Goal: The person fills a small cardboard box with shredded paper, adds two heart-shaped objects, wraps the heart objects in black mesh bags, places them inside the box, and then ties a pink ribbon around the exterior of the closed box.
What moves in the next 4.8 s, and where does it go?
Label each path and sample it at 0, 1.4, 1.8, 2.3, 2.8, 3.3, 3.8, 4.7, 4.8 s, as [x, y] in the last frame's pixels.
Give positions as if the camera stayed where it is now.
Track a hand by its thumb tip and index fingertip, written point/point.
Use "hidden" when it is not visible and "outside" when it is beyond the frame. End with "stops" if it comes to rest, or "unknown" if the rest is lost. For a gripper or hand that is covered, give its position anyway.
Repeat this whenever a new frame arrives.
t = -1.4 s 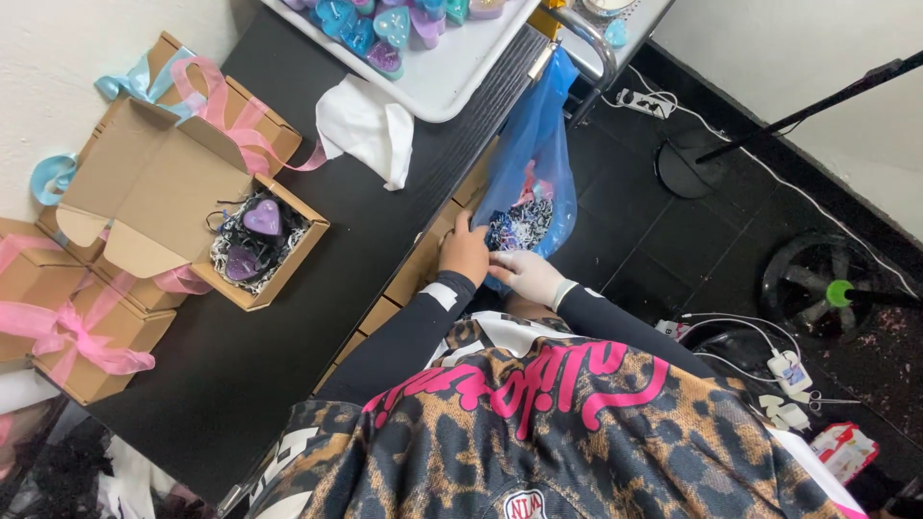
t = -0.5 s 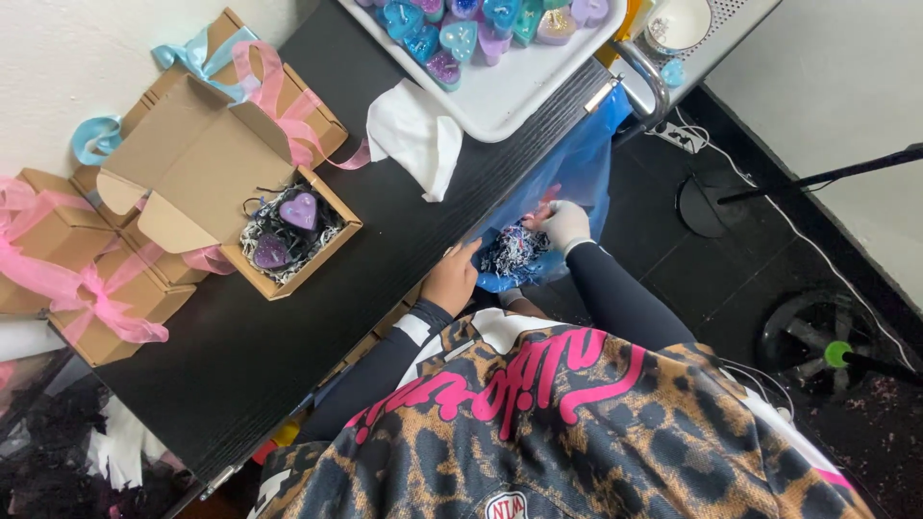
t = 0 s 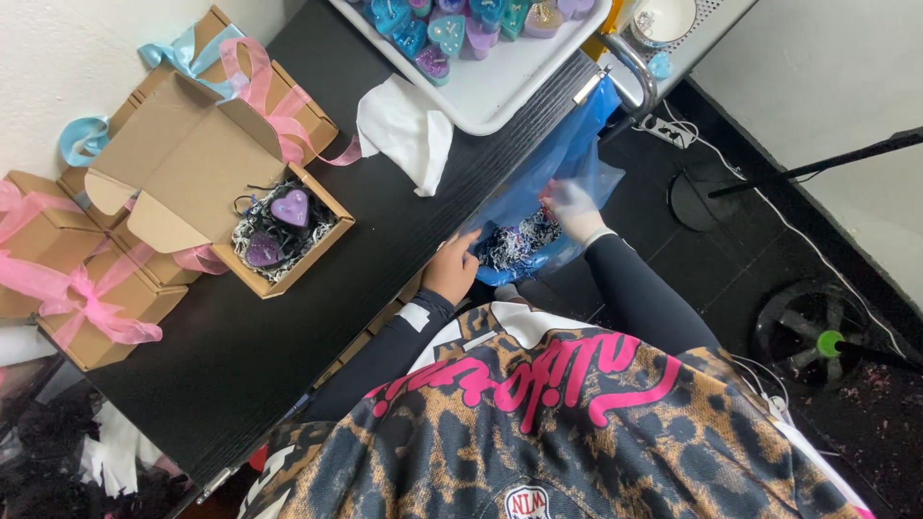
pink satin ribbon: [549, 195] [552, 184] [559, 183] [552, 185] [568, 184] [574, 214] [483, 271] [465, 309] [464, 311]
blue plastic bag of shredded paper: [548, 195] [557, 180] [566, 182] [558, 187] [569, 189] [559, 200] [573, 181] [565, 191] [565, 191]
left hand: [469, 253]/[478, 230] [469, 253]/[485, 232] [467, 249]/[483, 229] [470, 269]/[490, 255] [466, 264]/[488, 248] [468, 257]/[479, 237] [482, 254]/[496, 245] [448, 303]/[445, 262] [424, 316]/[425, 275]
right hand: [543, 198]/[544, 197] [559, 197]/[560, 192] [571, 193]/[574, 188] [561, 178]/[572, 176] [568, 195]/[573, 194] [594, 194]/[586, 191] [496, 280]/[475, 271] [495, 283]/[485, 255] [503, 279]/[493, 249]

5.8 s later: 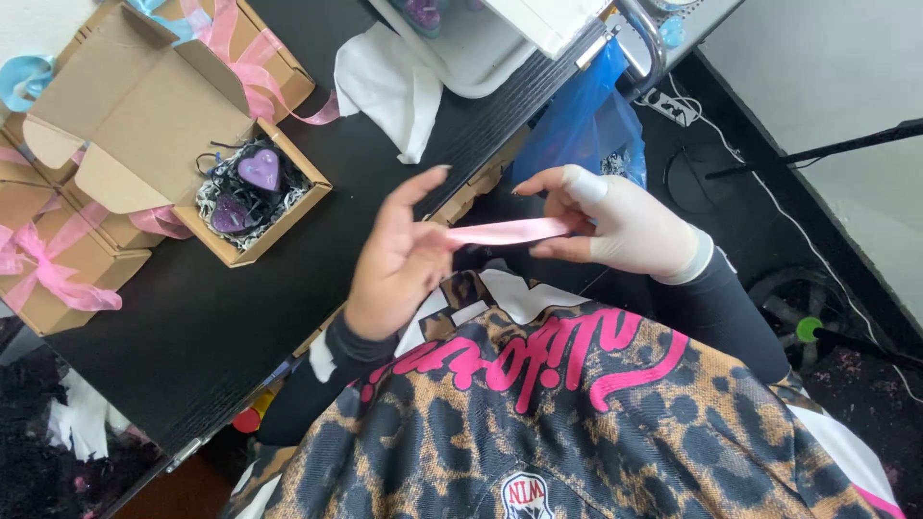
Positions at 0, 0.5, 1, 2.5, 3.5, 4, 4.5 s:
pink satin ribbon: [505, 231] [467, 265] [470, 273] [370, 300] [368, 289] [358, 301] [355, 286]
left hand: [441, 238]/[433, 177] [391, 358]/[405, 268] [431, 314]/[431, 319] [337, 299]/[332, 313] [338, 287]/[332, 294] [334, 302]/[328, 307] [334, 311]/[347, 323]
right hand: [548, 251]/[524, 194] [574, 260]/[553, 230] [529, 255]/[524, 250] outside outside [361, 260]/[344, 235] [364, 254]/[385, 261]

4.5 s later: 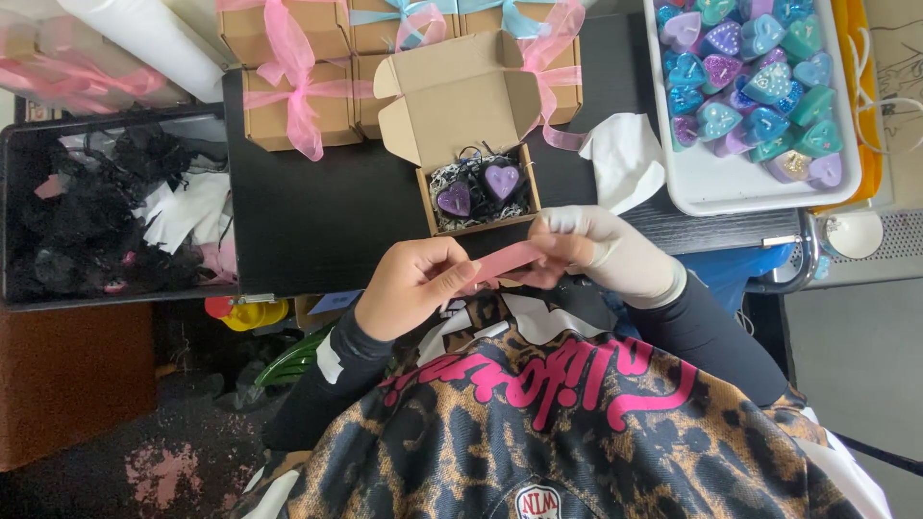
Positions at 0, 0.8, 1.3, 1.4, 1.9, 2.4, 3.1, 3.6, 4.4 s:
small cardboard box with purple hearts: [472, 161] [467, 168] [482, 178] [488, 179] [497, 188] [495, 189] [488, 212] [503, 229] [499, 228]
pink satin ribbon: [505, 259] [438, 290] [453, 288] [456, 287] [457, 290] [460, 286] [461, 283] [468, 278] [471, 278]
left hand: [473, 266]/[465, 283] [470, 256]/[394, 151] [477, 253]/[424, 161] [479, 256]/[429, 161] [482, 264]/[439, 163] [483, 262]/[441, 165] [465, 245]/[440, 164] [489, 256]/[464, 203] [475, 246]/[442, 166]
right hand: [540, 241]/[543, 258] [521, 169]/[533, 121] [520, 236]/[550, 191] [523, 233]/[552, 193] [531, 247]/[542, 191] [594, 228]/[569, 127] [518, 276]/[561, 178] [553, 258]/[553, 192] [523, 268]/[553, 162]

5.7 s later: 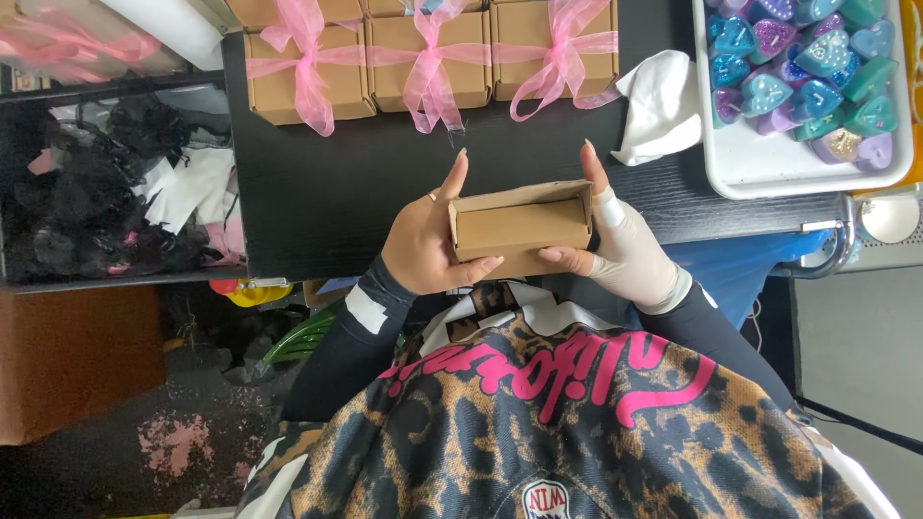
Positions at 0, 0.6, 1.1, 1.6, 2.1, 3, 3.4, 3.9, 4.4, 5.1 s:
small cardboard box with purple hearts: [521, 228] [524, 232] [533, 210] [505, 183] [455, 169] [455, 169] [455, 169] [489, 173] [468, 225] [494, 207]
pink satin ribbon: hidden hidden [492, 269] [446, 273] [475, 279] [513, 262] [494, 258] [468, 263] [447, 288] [571, 218]
left hand: [498, 260]/[454, 149] [494, 259]/[472, 227] [484, 242]/[496, 182] [386, 219]/[418, 203] [468, 406]/[518, 279] [464, 287]/[464, 217] [411, 287]/[412, 280] [453, 256]/[469, 238] [460, 244]/[461, 217] [487, 227]/[454, 176]
right hand: [547, 260]/[588, 145] [549, 265]/[578, 233] [566, 236]/[559, 243] [526, 238]/[503, 218] [483, 297]/[494, 279] [553, 240]/[571, 255] [594, 253]/[613, 202] [523, 237]/[560, 141] [579, 257]/[541, 165] [543, 176]/[534, 118]

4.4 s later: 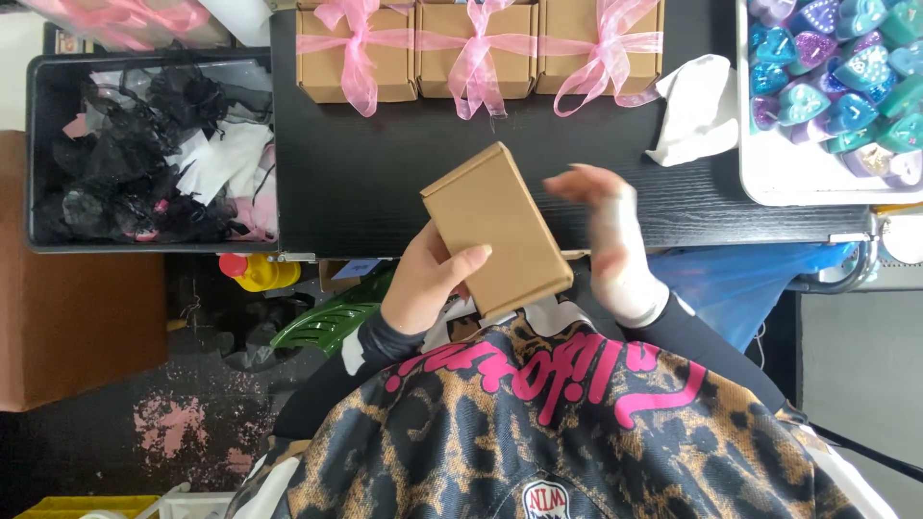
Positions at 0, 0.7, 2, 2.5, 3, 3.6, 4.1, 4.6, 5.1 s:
small cardboard box with purple hearts: [496, 234] [521, 215] [538, 210] [576, 257] [577, 235] [535, 243] [542, 243] [561, 235] [551, 216]
pink satin ribbon: [461, 290] [594, 230] [475, 220] [602, 191] [619, 224] [590, 187] [609, 198] [612, 219] [565, 223]
left hand: [479, 246]/[482, 218] [508, 231]/[477, 175] [465, 237]/[453, 136] [611, 202]/[645, 109] [538, 286]/[588, 153] [514, 296]/[556, 182] [524, 299]/[567, 200] [564, 284]/[580, 185] [560, 231]/[577, 181]
right hand: [602, 273]/[570, 174] [571, 186]/[567, 125] [540, 219]/[560, 132] [572, 199]/[560, 196] [596, 180]/[567, 185] [644, 164]/[611, 167] [676, 176]/[643, 178] [699, 241]/[779, 116] [506, 336]/[442, 306]

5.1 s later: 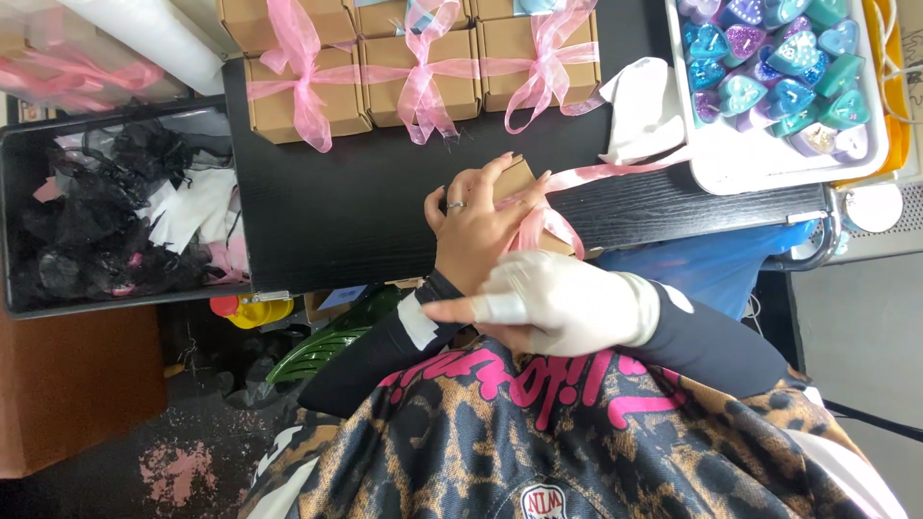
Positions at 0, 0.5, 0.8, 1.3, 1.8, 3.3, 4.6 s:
small cardboard box with purple hearts: [522, 209] [529, 219] [534, 224] [529, 228] [546, 212] [585, 252] [482, 273]
pink satin ribbon: [541, 219] [524, 259] [523, 242] [507, 220] [523, 214] [578, 269] [458, 285]
left hand: [540, 229]/[550, 180] [536, 216]/[551, 176] [526, 218]/[544, 176] [498, 219]/[495, 183] [491, 221]/[494, 197] [456, 333]/[496, 288] [396, 233]/[454, 225]
right hand: [496, 332]/[430, 307] [628, 294]/[590, 249] [562, 174]/[549, 128] [541, 178]/[536, 164] [563, 235]/[590, 249] [658, 242]/[651, 259] [560, 302]/[551, 288]

